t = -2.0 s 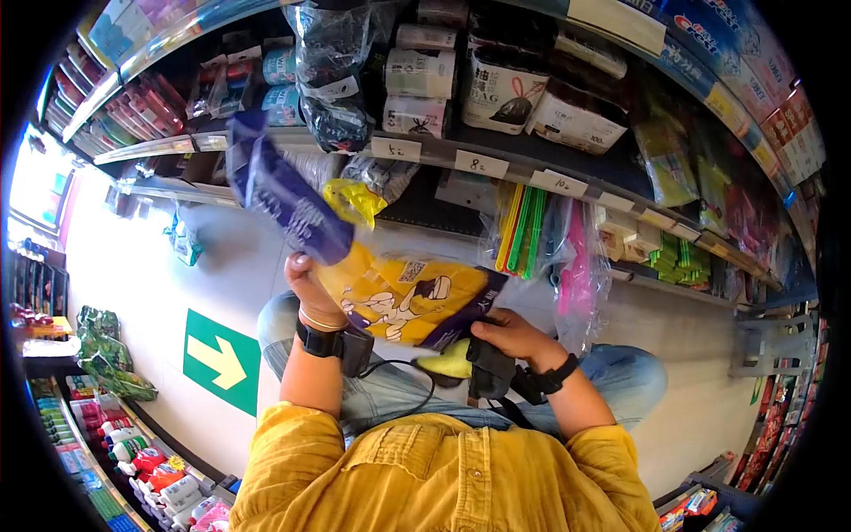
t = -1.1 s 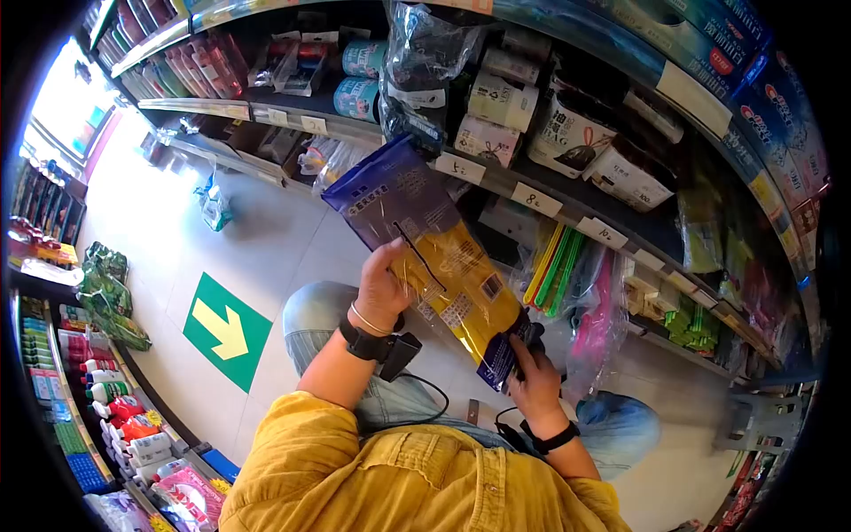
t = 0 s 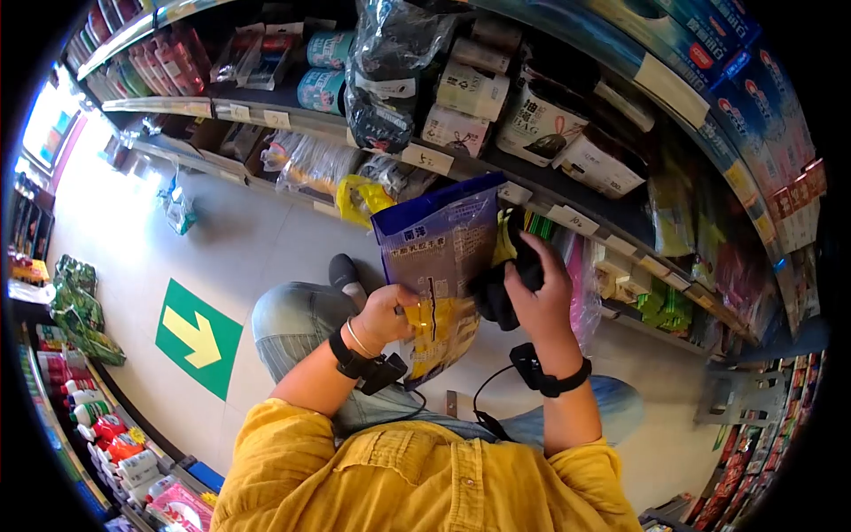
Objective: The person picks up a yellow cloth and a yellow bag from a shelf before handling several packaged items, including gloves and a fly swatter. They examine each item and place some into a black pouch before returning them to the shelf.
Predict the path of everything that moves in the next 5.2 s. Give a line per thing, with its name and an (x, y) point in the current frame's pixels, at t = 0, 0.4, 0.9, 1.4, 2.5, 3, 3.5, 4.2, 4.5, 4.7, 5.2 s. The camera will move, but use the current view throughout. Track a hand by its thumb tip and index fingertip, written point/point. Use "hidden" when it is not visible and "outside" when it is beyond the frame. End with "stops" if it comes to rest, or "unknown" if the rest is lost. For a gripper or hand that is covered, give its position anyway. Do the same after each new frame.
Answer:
yellow and blue glove package: (436, 273) (393, 204) (373, 233) (357, 218) (476, 299) (433, 298) (412, 225) (373, 191) (365, 177) stops
black and yellow-green cloth: (508, 273) (423, 270) (490, 333) (427, 308) (480, 373) (469, 372) (441, 292) (388, 203) (375, 183) (370, 180) (417, 278)
left hand: (429, 314)/(425, 298) (373, 252)/(415, 230) (326, 235)/(350, 200) (319, 234)/(351, 207) (432, 306)/(446, 301) (415, 250)/(420, 258) (404, 201)/(396, 173) (392, 209)/(382, 180) (402, 213)/(392, 186) (403, 213)/(394, 188) (417, 240)/(410, 213)
right hand: (509, 262)/(519, 230) (432, 332)/(417, 296) (499, 338)/(502, 312) (439, 340)/(435, 313) (477, 358)/(475, 336) (463, 334)/(461, 329) (449, 240)/(444, 240) (412, 189)/(402, 201) (421, 164)/(405, 175) (428, 167)/(413, 177) (446, 240)/(428, 247)

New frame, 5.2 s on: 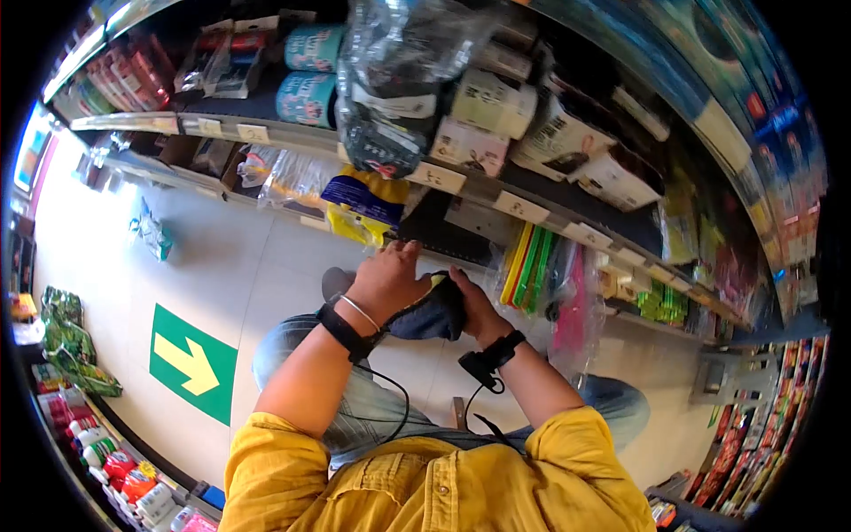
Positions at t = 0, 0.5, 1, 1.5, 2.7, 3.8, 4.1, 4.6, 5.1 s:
black and yellow-green cloth: (428, 309) (482, 339) (544, 380) (563, 367) (558, 370) (535, 354) (551, 355) (554, 363) (500, 341)
green glove package: (476, 219) (476, 219) (476, 219) (476, 219) (467, 243) (498, 327) (505, 335) (485, 321) (497, 282)
pink glove package: hidden hidden hidden hidden hidden (474, 275) (470, 282) (456, 278) (474, 276)
left hand: (428, 271)/(417, 239) (494, 340)/(491, 313) (524, 312)/(521, 305) (466, 202)/(461, 201) (442, 252)/(447, 238) (469, 381)/(473, 357) (474, 305)/(492, 317) (465, 312)/(472, 309) (474, 326)/(488, 314)
right hand: (455, 262)/(435, 270) (527, 300)/(505, 296) (561, 365)/(545, 352) (573, 358)/(560, 343) (570, 358)/(558, 345) (532, 339)/(516, 328) (542, 354)/(537, 330) (564, 343)/(565, 329) (476, 395)/(480, 360)

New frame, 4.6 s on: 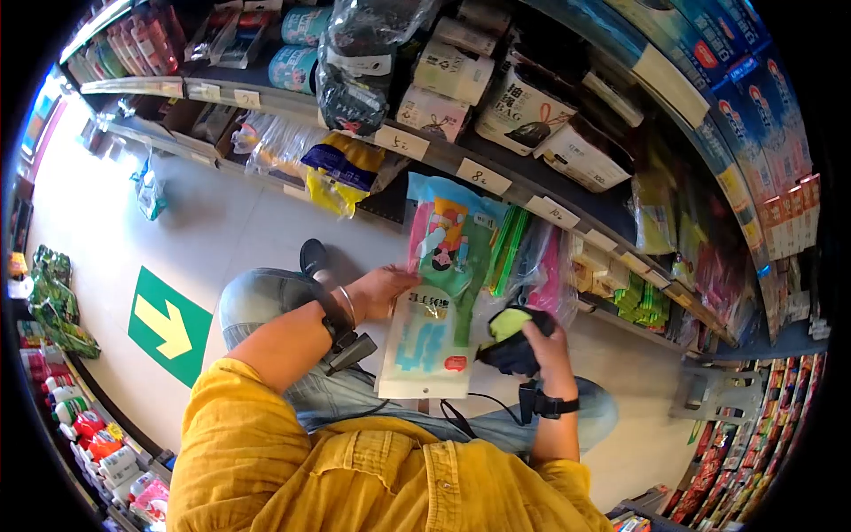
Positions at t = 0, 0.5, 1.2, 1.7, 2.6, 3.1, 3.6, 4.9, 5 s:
black and yellow-green cloth: (515, 339) (452, 301) (446, 274) (489, 251) (495, 253) (507, 245) (480, 256) (489, 305) (501, 306)
green glove package: (443, 286) (458, 248) (438, 311) (455, 315) (447, 316) (462, 311) (464, 337) (481, 288) (490, 282)
pink glove package: (416, 239) (434, 239) (413, 227) (437, 255) (436, 267) (393, 373) (400, 367) (459, 280) (460, 280)
left hand: (422, 273)/(431, 273) (431, 289)/(446, 279) (419, 289)/(440, 266) (433, 318)/(466, 282) (428, 320)/(450, 303) (437, 328)/(451, 316) (436, 326)/(448, 317) (450, 312)/(466, 293) (450, 309)/(467, 290)
right hand: (525, 318)/(528, 306) (426, 358)/(428, 315) (450, 310)/(463, 272) (503, 267)/(518, 240) (517, 262)/(530, 240) (518, 256)/(531, 228) (481, 277)/(495, 244) (471, 302)/(480, 278) (481, 302)/(485, 282)

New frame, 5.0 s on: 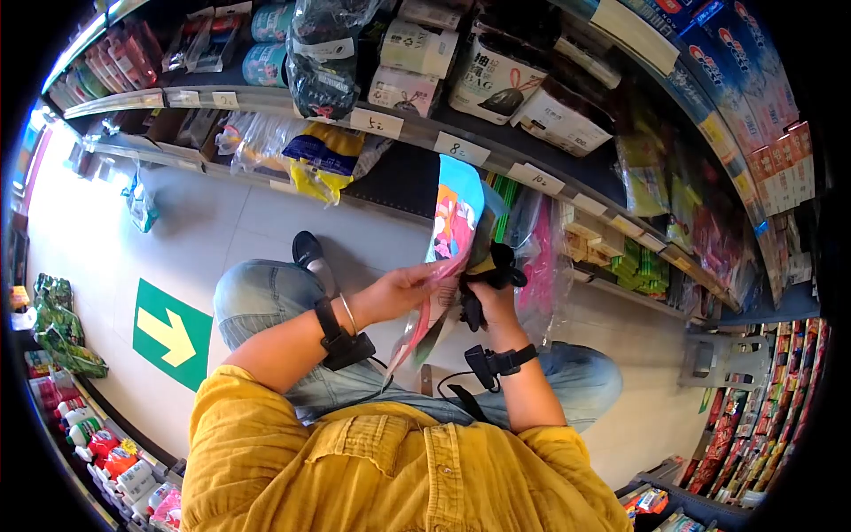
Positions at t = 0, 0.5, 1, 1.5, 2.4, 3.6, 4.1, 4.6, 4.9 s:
black and yellow-green cloth: (491, 277) (541, 304) (508, 281) (517, 279) (435, 330) (465, 300) (472, 314) (487, 307) (492, 307)
green glove package: (476, 253) (495, 293) (451, 277) (454, 268) (444, 256) (430, 275) (433, 284) (440, 285) (442, 282)
pink glove package: (445, 253) (439, 237) (416, 215) (423, 208) (407, 214) (404, 218) (417, 218) (414, 226) (414, 225)
left hand: (438, 283)/(454, 263) (422, 257)/(435, 248) (419, 249)/(436, 250) (429, 256)/(445, 250) (423, 257)/(440, 238) (420, 260)/(432, 246) (421, 265)/(434, 258) (403, 237)/(420, 250) (401, 239)/(423, 251)
right hand: (470, 274)/(473, 254) (529, 296)/(522, 264) (488, 274)/(492, 256) (490, 312)/(511, 275) (439, 361)/(436, 332) (459, 302)/(468, 284) (455, 309)/(446, 302) (471, 312)/(468, 301) (479, 312)/(476, 298)

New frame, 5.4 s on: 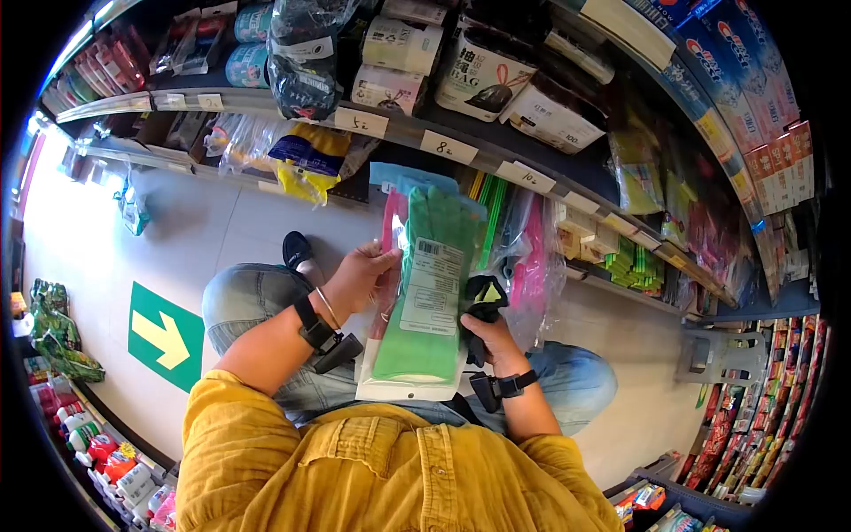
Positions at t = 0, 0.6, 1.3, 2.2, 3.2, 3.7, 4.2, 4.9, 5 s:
black and yellow-green cloth: (484, 303) (531, 269) (493, 285) (405, 285) (409, 331) (443, 290) (455, 321) (520, 299) (539, 287)
green glove package: (429, 285) (492, 248) (491, 212) stops
pink glove package: (391, 246) (392, 248) (435, 275) (400, 212) (389, 216) (440, 224) (463, 251) (440, 266) (429, 252)
left hand: (395, 243)/(405, 244) (370, 219)/(378, 221) (416, 265)/(434, 223) (356, 228)/(393, 218) (339, 213)/(378, 203) (400, 268)/(438, 234) (437, 305)/(451, 255) (400, 251)/(419, 234) (406, 244)/(422, 215)
right hand: (466, 312)/(464, 299) (527, 258)/(521, 252) (472, 317)/(485, 283) (411, 315)/(426, 289) (419, 341)/(427, 316) (446, 300)/(458, 263) (466, 276)/(466, 264) (522, 271)/(528, 252) (550, 271)/(556, 255)

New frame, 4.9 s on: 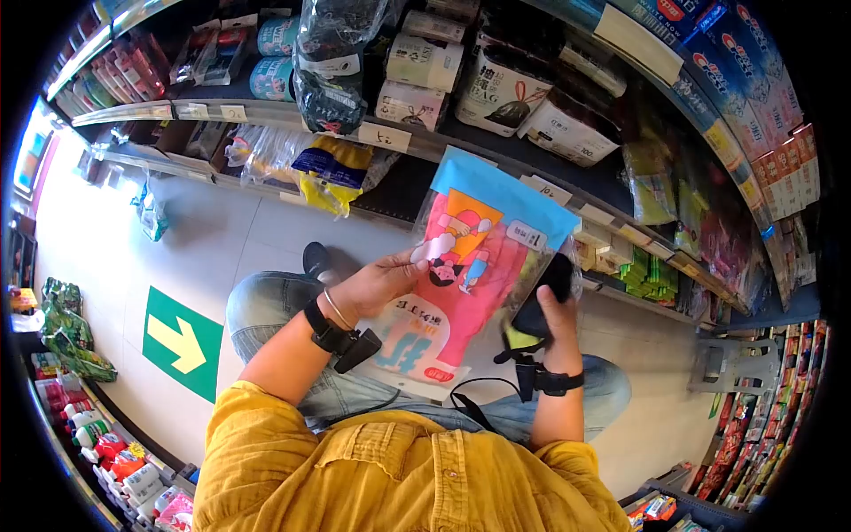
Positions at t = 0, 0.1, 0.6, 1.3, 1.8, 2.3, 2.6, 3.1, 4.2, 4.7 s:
black and yellow-green cloth: (539, 309) (557, 297) (476, 265) (440, 280) (500, 256) (467, 343) (487, 366) (507, 325) (503, 275) (505, 269)
pink glove package: (463, 277) (452, 263) (422, 342) (436, 217) (439, 231) (458, 270) (465, 293) (477, 273) (481, 231) (474, 230)
left hand: (425, 262)/(442, 246) (430, 255)/(445, 228) (440, 311)/(464, 290) (402, 219)/(430, 206) (402, 231)/(421, 212) (428, 258)/(447, 251) (443, 272)/(457, 276) (430, 265)/(431, 248) (438, 296)/(445, 282) (437, 301)/(443, 289)
right hand: (541, 282)/(546, 263) (567, 281)/(573, 265) (458, 308)/(460, 274) (428, 324)/(423, 293) (516, 238)/(521, 225) (468, 322)/(482, 303) (479, 325)/(481, 310) (512, 275)/(512, 270) (517, 237)/(510, 245) (518, 229)/(511, 234)

